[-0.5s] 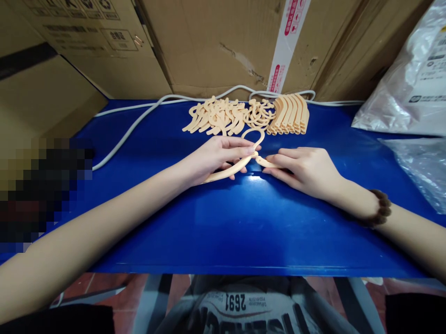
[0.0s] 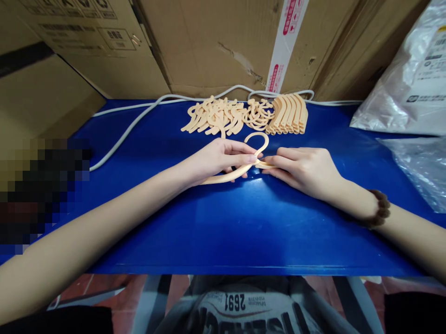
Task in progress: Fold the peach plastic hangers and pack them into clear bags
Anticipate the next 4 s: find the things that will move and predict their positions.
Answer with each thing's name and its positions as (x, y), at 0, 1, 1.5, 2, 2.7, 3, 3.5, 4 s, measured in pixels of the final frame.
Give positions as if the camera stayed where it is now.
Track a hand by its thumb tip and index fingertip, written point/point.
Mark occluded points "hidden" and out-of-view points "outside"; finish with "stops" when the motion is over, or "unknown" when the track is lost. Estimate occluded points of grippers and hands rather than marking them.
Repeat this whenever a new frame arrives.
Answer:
left hand: (258, 161)/(262, 158) (257, 162)/(257, 160) (260, 159)/(258, 158) (255, 160)/(253, 160) (253, 174)/(248, 168) (256, 171)/(246, 168) (258, 174)/(246, 167) (254, 164)/(244, 162)
right hand: (266, 172)/(266, 164) (264, 177)/(262, 169) (264, 172)/(269, 177) (266, 168)/(269, 174) (265, 173)/(265, 178) (268, 169)/(266, 172) (268, 174)/(267, 168) (275, 156)/(274, 141)

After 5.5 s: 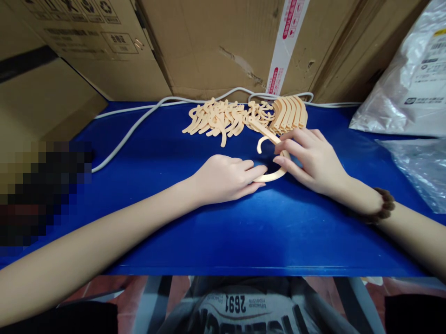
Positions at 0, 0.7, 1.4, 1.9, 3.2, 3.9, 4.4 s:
peach plastic folding hanger: (284, 156) (287, 156) (285, 156) (285, 157) (293, 148) (295, 145) (298, 147)
small curved peach hanger extension piece: (224, 135) (224, 135) (223, 136) (220, 134) (250, 153) (247, 144) (252, 153)
left hand: (264, 181)/(258, 172) (260, 174)/(254, 171) (232, 140)/(221, 144) (226, 138)/(214, 139) (242, 153)/(243, 155) (232, 145)/(237, 142) (243, 157)/(243, 151)
right hand: (275, 159)/(275, 156) (282, 149)/(275, 152) (277, 153)/(270, 151) (266, 180)/(263, 168) (273, 163)/(267, 153) (277, 154)/(271, 145) (278, 160)/(261, 148)

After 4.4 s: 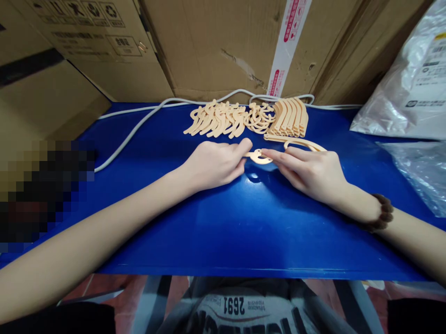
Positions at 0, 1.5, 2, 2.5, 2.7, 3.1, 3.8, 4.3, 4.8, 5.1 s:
small curved peach hanger extension piece: (252, 155) (248, 167) (250, 143) (249, 157) (249, 157) (248, 162) (245, 162) (246, 163) stops
left hand: (243, 159)/(243, 153) (260, 175)/(228, 170) (243, 148)/(249, 141) (257, 161)/(245, 157) (255, 159)/(249, 155) (250, 162)/(249, 161) (248, 163)/(245, 163) (255, 171)/(240, 163) (257, 172)/(240, 165) (259, 172)/(237, 166)
right hand: (278, 162)/(261, 150) (272, 167)/(268, 162) (271, 168)/(264, 162) (271, 168)/(263, 161) (269, 169)/(266, 160) (270, 168)/(265, 159) (271, 169)/(265, 160) (270, 169)/(267, 162) (269, 171)/(269, 166) (270, 172)/(268, 166)

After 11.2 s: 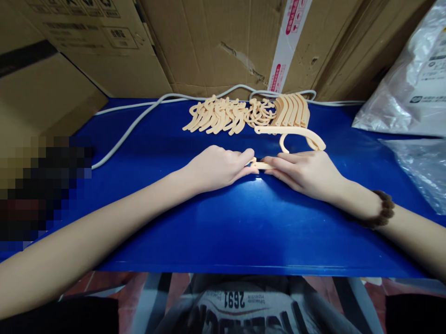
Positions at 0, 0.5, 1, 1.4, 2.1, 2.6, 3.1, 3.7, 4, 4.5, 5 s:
peach plastic folding hanger: (299, 143) (298, 143) (299, 144) (298, 143) (294, 148) (291, 154) (300, 142) (296, 147) (291, 152) stops
small curved peach hanger extension piece: (248, 162) (248, 162) (247, 164) (248, 165) (252, 163) (253, 169) (248, 165) (251, 165) (253, 165) (252, 169) (253, 170)
right hand: (268, 171)/(265, 162) (269, 170)/(268, 165) (268, 170)/(267, 165) (269, 170)/(267, 164) (268, 170)/(263, 170) (268, 177)/(262, 178) (270, 172)/(268, 166) (270, 172)/(264, 170) (268, 174)/(260, 174) stops

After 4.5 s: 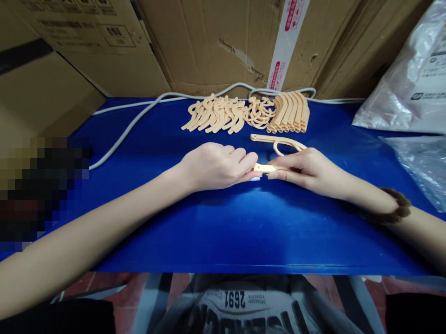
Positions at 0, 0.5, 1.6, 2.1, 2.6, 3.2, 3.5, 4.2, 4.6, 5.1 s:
peach plastic folding hanger: (290, 150) (290, 151) (297, 142) (296, 147) (304, 138) (301, 139) (299, 142) (291, 151) (298, 143) (289, 150)
small curved peach hanger extension piece: (252, 168) (253, 169) (240, 158) (239, 155) (247, 154) (249, 162) (251, 164) (256, 167) (252, 171) hidden
left hand: (261, 174)/(237, 166) (260, 172)/(239, 167) (257, 157)/(233, 157) (250, 158)/(237, 153) (255, 156)/(249, 158) (259, 170)/(246, 167) (257, 170)/(243, 164) (261, 168)/(241, 168) (259, 175)/(243, 170) (257, 173)/(242, 174)
right hand: (271, 175)/(261, 175) (271, 174)/(260, 174) (274, 166)/(267, 165) (273, 172)/(265, 166) (276, 164)/(271, 158) (272, 169)/(268, 161) (272, 170)/(265, 163) (272, 175)/(267, 176) (272, 173)/(264, 171) (282, 165)/(276, 155)

